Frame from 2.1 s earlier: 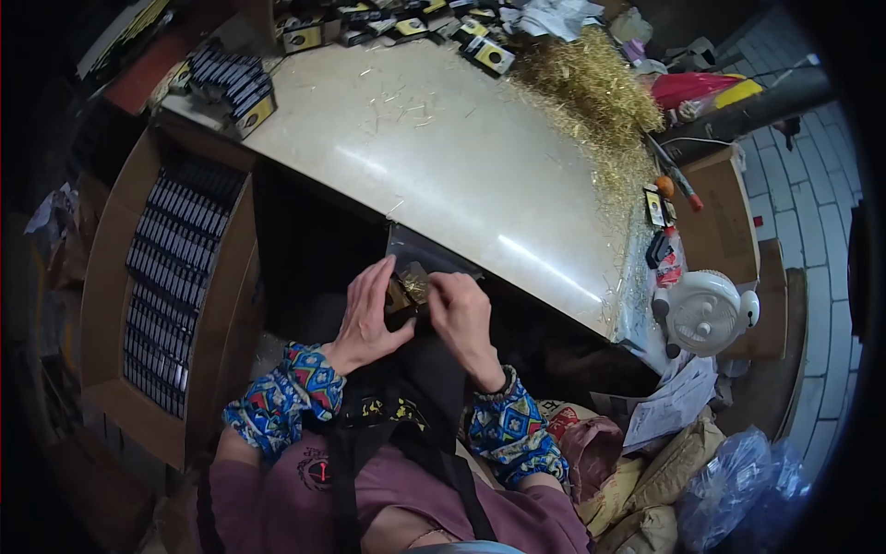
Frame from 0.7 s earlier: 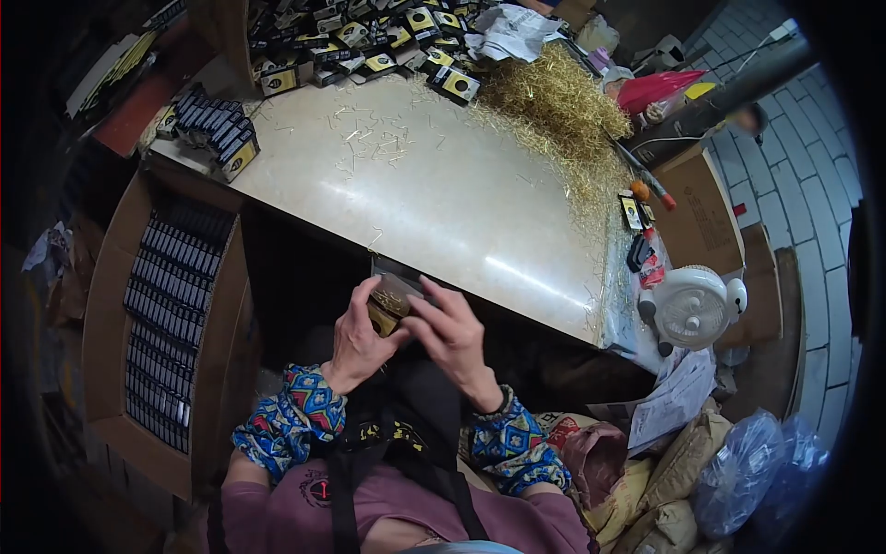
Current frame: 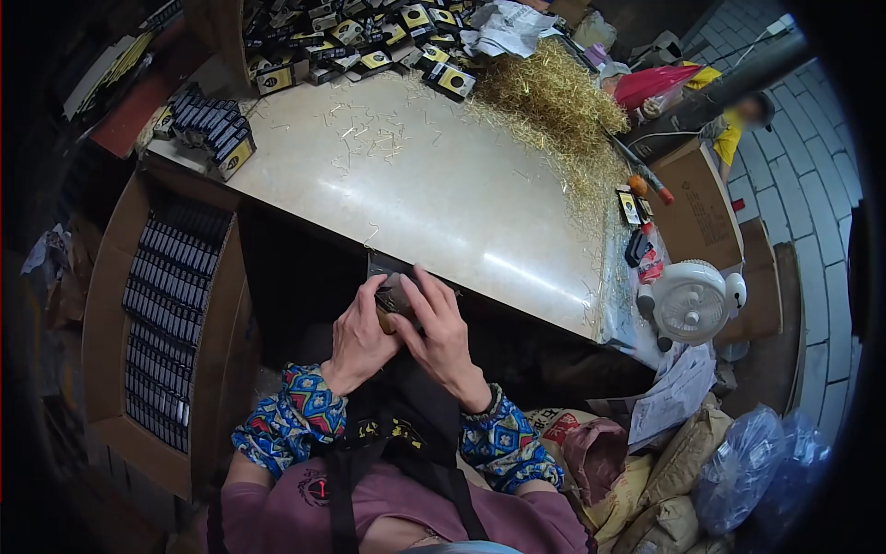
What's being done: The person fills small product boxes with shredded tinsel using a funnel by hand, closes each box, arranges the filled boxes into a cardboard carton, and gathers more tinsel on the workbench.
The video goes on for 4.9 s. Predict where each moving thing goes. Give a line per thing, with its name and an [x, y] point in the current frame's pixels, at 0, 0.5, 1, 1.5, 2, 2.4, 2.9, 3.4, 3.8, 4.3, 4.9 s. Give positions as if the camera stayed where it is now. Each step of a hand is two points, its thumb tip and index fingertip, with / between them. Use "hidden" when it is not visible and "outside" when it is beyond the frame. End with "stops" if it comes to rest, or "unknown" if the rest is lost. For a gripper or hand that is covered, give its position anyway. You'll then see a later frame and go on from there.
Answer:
small black and yellow box: [389, 306] [392, 304] [395, 312] [393, 313] [389, 305] [415, 217] [267, 148] stops
small black and yellow box: [450, 82] [450, 82] [450, 82] [450, 82] [450, 82] [450, 82] [450, 82] [451, 85] [396, 183] [334, 311] [372, 364]
handful of gold tinsel: hidden hidden hidden hidden hidden hidden [487, 115] [487, 161] [495, 184] [449, 222] [407, 288]
left hand: [406, 322]/[379, 275] [406, 322]/[383, 274] [406, 328]/[384, 286] [404, 327]/[385, 289] [403, 320]/[387, 284] [403, 224]/[397, 193] [424, 103]/[442, 74] [463, 91]/[462, 48] [399, 209]/[385, 180] [327, 308]/[338, 292] [378, 346]/[377, 342]
right hand: [397, 315]/[404, 286] [397, 322]/[406, 293] [411, 316]/[413, 291] [404, 312]/[405, 298] [396, 319]/[398, 302] [432, 225]/[433, 207] [449, 133]/[454, 116] [478, 179]/[479, 154] [471, 214]/[473, 191] [461, 209]/[464, 185] unknown

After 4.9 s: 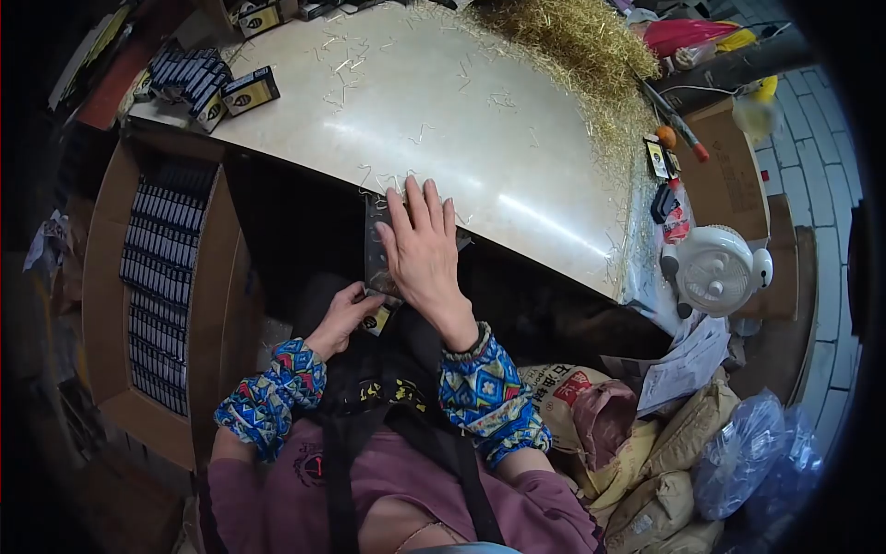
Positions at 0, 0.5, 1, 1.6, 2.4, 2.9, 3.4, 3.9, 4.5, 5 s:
small black and yellow box: [375, 317] [376, 304] [358, 315] [380, 274] [380, 271] [381, 274] [384, 277] [390, 272] [246, 74] [252, 78]
handful of gold tinsel: [412, 235] [375, 294] [356, 317] [383, 268] hidden hidden hidden hidden hidden hidden
left hand: [381, 299]/[380, 294] [394, 321]/[372, 285] [371, 331]/[352, 287] [394, 292]/[367, 236] [398, 290]/[375, 242] [389, 287]/[371, 250] [388, 288]/[373, 248] [407, 287]/[385, 241] [250, 87]/[215, 55] outside

